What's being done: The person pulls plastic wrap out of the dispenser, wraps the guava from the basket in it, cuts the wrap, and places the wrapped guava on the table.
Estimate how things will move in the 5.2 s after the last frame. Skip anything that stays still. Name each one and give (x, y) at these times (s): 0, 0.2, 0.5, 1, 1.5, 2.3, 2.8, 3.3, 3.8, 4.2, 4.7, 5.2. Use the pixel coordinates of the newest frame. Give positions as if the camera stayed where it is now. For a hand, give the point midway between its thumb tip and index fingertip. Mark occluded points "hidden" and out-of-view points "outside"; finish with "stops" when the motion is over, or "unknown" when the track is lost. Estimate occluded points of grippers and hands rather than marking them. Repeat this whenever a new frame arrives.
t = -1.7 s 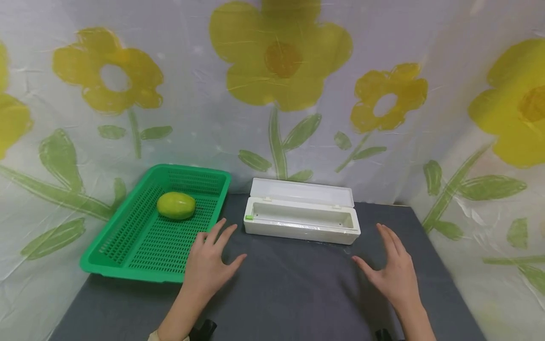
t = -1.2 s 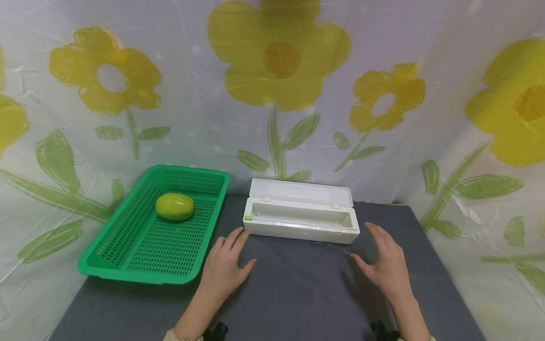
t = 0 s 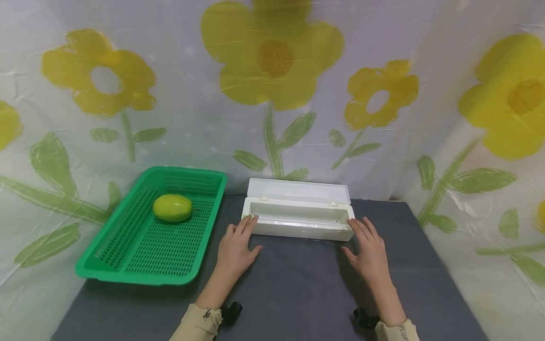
left hand: (254, 231) (256, 230) (256, 230) (256, 229) (254, 228) (255, 224) (255, 223) (257, 220) (259, 223) (268, 232) (265, 226) (264, 219)

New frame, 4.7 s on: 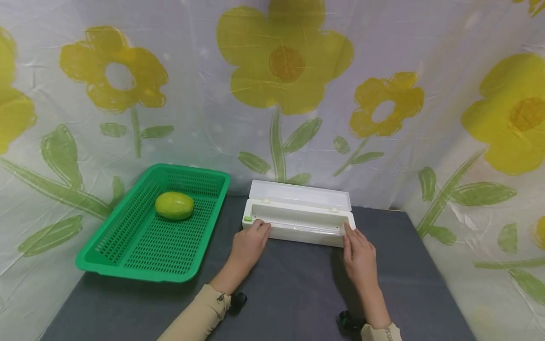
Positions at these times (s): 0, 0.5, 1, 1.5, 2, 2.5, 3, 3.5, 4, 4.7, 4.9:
clear plastic wrap: (303, 228) (306, 228) (306, 224) (307, 217) (307, 212) (309, 208) (309, 203) (310, 197) (310, 193) (313, 190) (314, 189)
left hand: (266, 228) (266, 221) (263, 218) (263, 206) (263, 197) (265, 189) (264, 184) (264, 176) (264, 171) (265, 163) (264, 162)
right hand: (339, 230) (348, 235) (354, 231) (355, 217) (357, 207) (361, 200) (364, 192) (368, 184) (369, 176) (377, 170) (378, 168)

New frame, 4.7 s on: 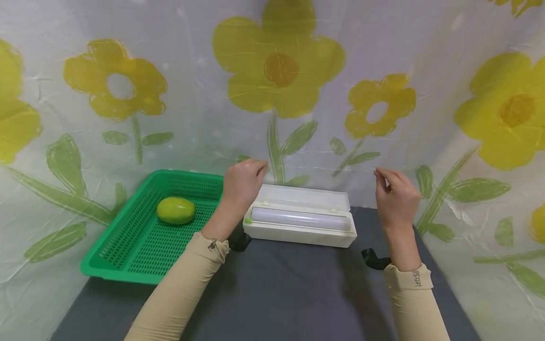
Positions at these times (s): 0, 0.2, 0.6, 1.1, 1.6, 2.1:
clear plastic wrap: (311, 190) (311, 190) (311, 187) (311, 185) (312, 181) (313, 178)
left hand: (263, 166) (262, 165) (261, 161) (261, 156) (261, 149) (262, 145)
right hand: (372, 169) (373, 167) (375, 162) (377, 155) (379, 147) (385, 145)

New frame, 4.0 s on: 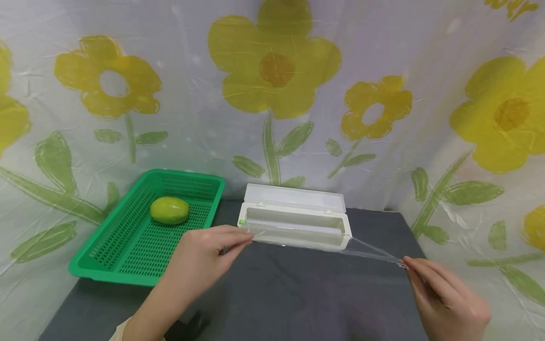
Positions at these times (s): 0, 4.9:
clear plastic wrap: (312, 242) (291, 290)
left hand: (246, 242) outside
right hand: (403, 260) (333, 327)

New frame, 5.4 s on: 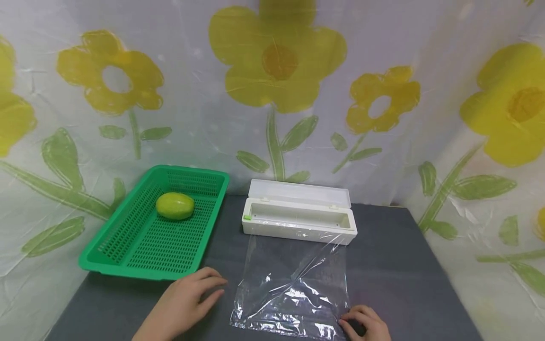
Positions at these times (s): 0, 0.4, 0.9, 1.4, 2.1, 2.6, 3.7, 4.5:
left hand: (222, 289) (211, 272) (203, 259) (198, 243) (192, 233) (190, 228) (181, 215) (177, 209)

